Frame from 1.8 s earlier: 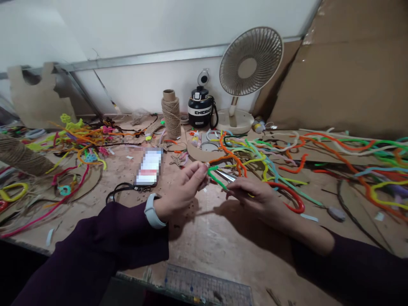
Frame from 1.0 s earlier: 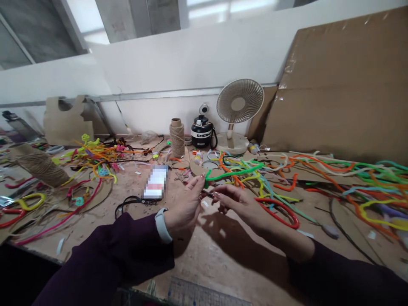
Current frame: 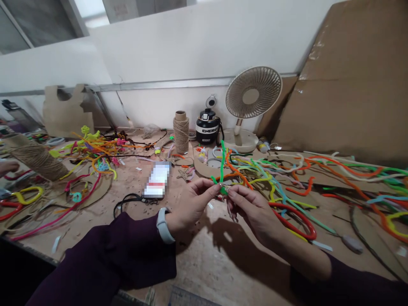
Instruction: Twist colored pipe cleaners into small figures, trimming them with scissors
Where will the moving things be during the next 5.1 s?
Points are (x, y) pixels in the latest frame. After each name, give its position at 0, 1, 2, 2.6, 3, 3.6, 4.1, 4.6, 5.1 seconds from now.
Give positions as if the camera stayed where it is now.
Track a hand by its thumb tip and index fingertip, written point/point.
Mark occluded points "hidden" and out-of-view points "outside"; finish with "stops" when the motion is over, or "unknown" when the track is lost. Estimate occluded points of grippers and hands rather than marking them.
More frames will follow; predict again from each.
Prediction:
green pipe cleaner: (222, 177) (220, 180) (223, 180) (230, 191) (232, 195) (220, 186) (220, 192) (218, 187) (221, 188)
left hand: (223, 186)/(219, 190) (223, 191)/(222, 200) (228, 197)/(228, 203) (236, 208)/(229, 216) (233, 210)/(228, 218) (228, 200)/(222, 208) (230, 205)/(221, 208) (227, 201)/(225, 195) (225, 202)/(224, 189)
right hand: (227, 191)/(228, 202) (228, 189)/(231, 203) (227, 192)/(230, 204) (233, 189)/(234, 198) (227, 190)/(234, 201) (234, 186)/(231, 205) (229, 192)/(233, 201) stops

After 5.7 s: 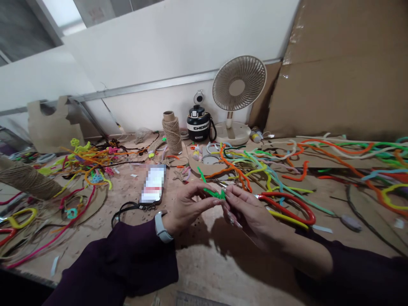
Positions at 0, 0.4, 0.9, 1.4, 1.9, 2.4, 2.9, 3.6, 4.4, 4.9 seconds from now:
left hand: (220, 202)/(217, 195) (221, 202)/(216, 193) (220, 199)/(217, 198) (213, 189)/(216, 189) (214, 187)/(215, 191) (214, 193)/(215, 196) (215, 192)/(218, 192) (218, 191)/(223, 189) (213, 201)/(209, 203) (216, 184)/(215, 183)
right hand: (223, 190)/(226, 201) (225, 191)/(227, 201) (228, 192)/(227, 201) (228, 186)/(226, 195) (223, 191)/(221, 193) (220, 200)/(212, 191) (220, 203)/(212, 198) (221, 191)/(220, 189) (220, 200)/(211, 193) (222, 186)/(220, 184)

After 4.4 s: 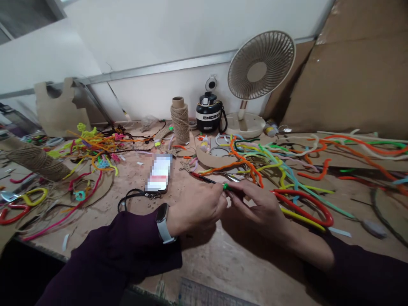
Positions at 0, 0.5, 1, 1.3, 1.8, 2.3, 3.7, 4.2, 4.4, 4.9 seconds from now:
green pipe cleaner: (225, 186) (230, 181) (232, 180) (231, 182) (230, 182) (230, 184) stops
left hand: (223, 194)/(218, 197) (229, 177)/(226, 176) (230, 181)/(228, 183) (233, 181)/(226, 185) (235, 182)/(224, 187) (234, 185)/(224, 190) (234, 183)/(223, 187) (234, 185)/(223, 188) (230, 184)/(223, 187) (229, 185)/(223, 188)
right hand: (231, 194)/(222, 186) (236, 180)/(233, 177) (235, 183)/(230, 178) (234, 188)/(228, 180) (234, 189)/(224, 182) stops

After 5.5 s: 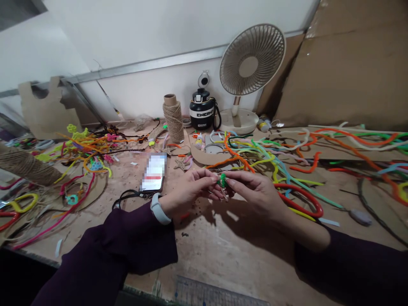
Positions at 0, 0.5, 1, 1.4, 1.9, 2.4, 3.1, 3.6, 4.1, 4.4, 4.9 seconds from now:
left hand: (222, 178)/(218, 181) (222, 178)/(217, 182) (222, 179)/(218, 183) (221, 176)/(218, 180) (222, 178)/(219, 182) (224, 180)/(220, 182) (220, 177)/(220, 174) (221, 178)/(218, 173) stops

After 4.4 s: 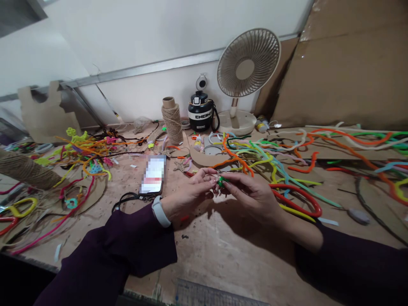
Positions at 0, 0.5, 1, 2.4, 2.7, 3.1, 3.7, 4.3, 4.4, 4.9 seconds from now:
left hand: (222, 179)/(217, 174) (220, 179)/(215, 173) (221, 177)/(218, 179) (224, 181)/(222, 181) (221, 180)/(219, 181) (218, 183)/(219, 173) (218, 187)/(221, 178) (218, 186)/(219, 181) (219, 187)/(219, 182) (216, 176)/(218, 180)
right hand: (225, 186)/(217, 176) (224, 187)/(216, 178) (224, 181)/(218, 175) (227, 184)/(220, 180) (227, 181)/(222, 176) (227, 182)/(226, 172) (226, 186)/(225, 172) (228, 186)/(227, 173) (228, 186)/(228, 175) (226, 188)/(225, 178)

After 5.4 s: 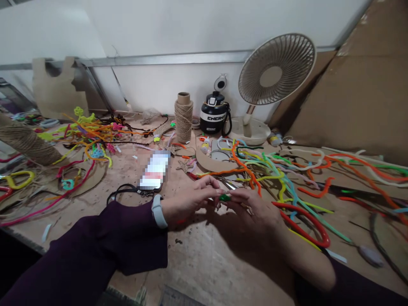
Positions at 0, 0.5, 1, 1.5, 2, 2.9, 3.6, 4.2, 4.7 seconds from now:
left hand: (226, 191)/(219, 191) (227, 192)/(219, 191) (224, 192)/(218, 189) (223, 195)/(217, 189) (223, 195)/(217, 190) (223, 192)/(216, 186) (230, 193)/(228, 200) (230, 191)/(226, 198) (228, 191)/(225, 197)
right hand: (227, 199)/(222, 195) (229, 198)/(226, 192) (229, 199)/(225, 197) (232, 199)/(229, 198) (228, 201)/(222, 196) (229, 197)/(224, 194) (232, 196)/(227, 190) (233, 197)/(223, 186) (234, 197)/(222, 185)

